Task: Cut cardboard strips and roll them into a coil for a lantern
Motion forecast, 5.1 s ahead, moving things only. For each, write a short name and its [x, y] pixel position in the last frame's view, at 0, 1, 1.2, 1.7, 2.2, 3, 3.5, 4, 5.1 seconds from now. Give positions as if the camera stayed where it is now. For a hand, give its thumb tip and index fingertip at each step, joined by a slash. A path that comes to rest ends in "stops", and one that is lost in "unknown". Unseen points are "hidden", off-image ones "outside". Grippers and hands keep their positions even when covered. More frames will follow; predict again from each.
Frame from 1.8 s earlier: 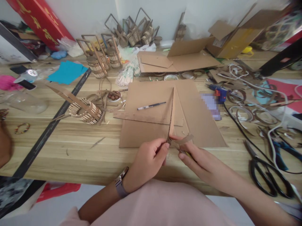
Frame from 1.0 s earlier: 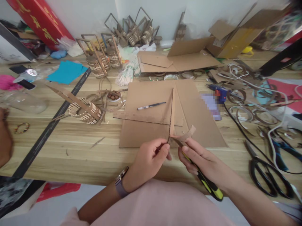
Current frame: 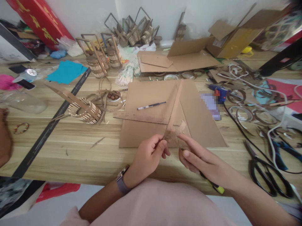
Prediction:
cardboard strip with peeling paper layer: [174, 114] [168, 118] [168, 118] [168, 118] [168, 117] [169, 118] [173, 118] [169, 118] [167, 116]
black and yellow utility knife: [201, 173] [190, 158] [191, 158] [191, 156] [195, 156] [191, 158] [198, 172] [191, 159] [193, 136]
left hand: [166, 139]/[168, 148] [170, 140]/[170, 147] [168, 140]/[170, 147] [169, 141]/[172, 149] [167, 140]/[168, 149] [169, 144]/[171, 152] [170, 144]/[172, 155] [168, 142]/[170, 153] [160, 138]/[163, 145]
right hand: [182, 148]/[172, 134] [178, 152]/[168, 140] [178, 152]/[168, 140] [180, 149]/[169, 140] [182, 148]/[174, 133] [179, 152]/[167, 140] [184, 145]/[170, 138] [179, 151]/[169, 137] [176, 133]/[177, 122]

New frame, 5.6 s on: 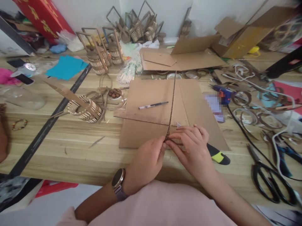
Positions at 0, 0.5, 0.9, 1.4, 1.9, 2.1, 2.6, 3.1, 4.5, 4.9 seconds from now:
cardboard strip with peeling paper layer: [171, 114] [164, 118] [164, 118] [165, 119] [165, 119] [160, 119] [165, 121] [163, 118] [164, 122] [164, 121]
left hand: [164, 144]/[169, 147] [164, 148]/[164, 155] [168, 147]/[167, 155] [171, 149]/[170, 154] [170, 147]/[169, 151] [170, 148]/[165, 154] [168, 148]/[168, 158] [168, 148]/[168, 148] [167, 149]/[168, 157] [167, 146]/[165, 150]
right hand: [169, 138]/[168, 140] [171, 143]/[169, 147] [173, 145]/[170, 145] [174, 145]/[174, 149] [174, 144]/[171, 142] [173, 146]/[169, 145] [176, 144]/[173, 149] [174, 145]/[169, 146] [175, 143]/[173, 147] [173, 143]/[170, 144]

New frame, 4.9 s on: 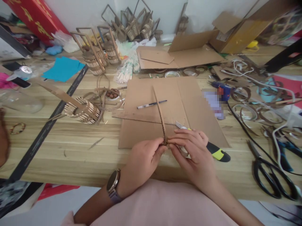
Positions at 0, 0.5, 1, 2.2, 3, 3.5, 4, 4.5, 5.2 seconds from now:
cardboard strip with peeling paper layer: [162, 120] [163, 122] [159, 123] [166, 126] [166, 128] [167, 126] [165, 126] [167, 124] [169, 123]
left hand: [166, 145]/[164, 149] [166, 148]/[165, 159] [167, 148]/[166, 149] [166, 147]/[167, 154] [169, 147]/[169, 153] [169, 146]/[168, 158] [173, 147]/[172, 153] [168, 145]/[167, 156] [169, 146]/[166, 154]
right hand: [171, 142]/[169, 143] [173, 141]/[171, 146] [171, 144]/[167, 145] [173, 147]/[167, 146] [173, 148]/[169, 147] [177, 150]/[169, 145] [176, 146]/[174, 146] [175, 147]/[170, 144] [172, 144]/[170, 142]

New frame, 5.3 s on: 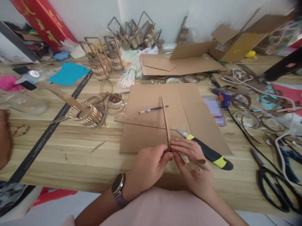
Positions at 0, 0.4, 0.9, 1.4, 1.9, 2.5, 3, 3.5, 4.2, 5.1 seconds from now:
cardboard strip with peeling paper layer: [168, 130] [166, 131] [168, 132] [165, 131] [163, 134] [164, 132] [166, 135] [164, 135] [168, 135] [170, 135]
left hand: [171, 152]/[168, 158] [169, 152]/[170, 162] [171, 152]/[170, 163] [168, 151]/[169, 161] [169, 155]/[170, 160] [169, 151]/[167, 157] [169, 154]/[168, 165] [172, 155]/[170, 159] [168, 152]/[169, 160] [167, 151]/[168, 161]

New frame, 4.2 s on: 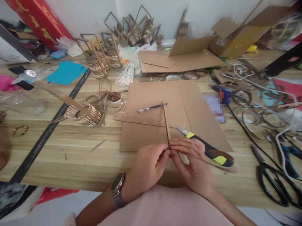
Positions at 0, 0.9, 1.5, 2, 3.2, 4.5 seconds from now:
right hand: [173, 149]/[170, 149] [173, 148]/[169, 148] [172, 149]/[171, 151] [175, 149]/[171, 150] [178, 151]/[174, 151] [179, 150]/[177, 151]

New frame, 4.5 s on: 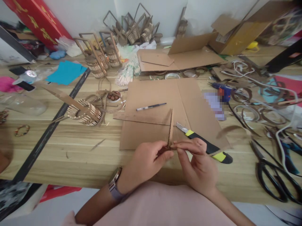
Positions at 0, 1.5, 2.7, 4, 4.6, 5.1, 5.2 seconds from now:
cardboard strip with peeling paper layer: [170, 135] [169, 125] [170, 127] [170, 129] stops
black and yellow utility knife: [204, 143] [203, 142] [188, 164] [190, 165] [191, 167] [193, 177] [194, 177]
left hand: [171, 151]/[168, 158] [161, 137]/[165, 148] [161, 141]/[158, 158] [166, 145]/[161, 162] [167, 146]/[162, 161] [165, 146]/[162, 160] [164, 146]/[162, 159]
right hand: [178, 147]/[175, 148] [183, 137]/[188, 130] [177, 158]/[163, 142] [178, 159]/[165, 143] [177, 155]/[165, 143] [182, 152]/[166, 144] [180, 154]/[167, 144]

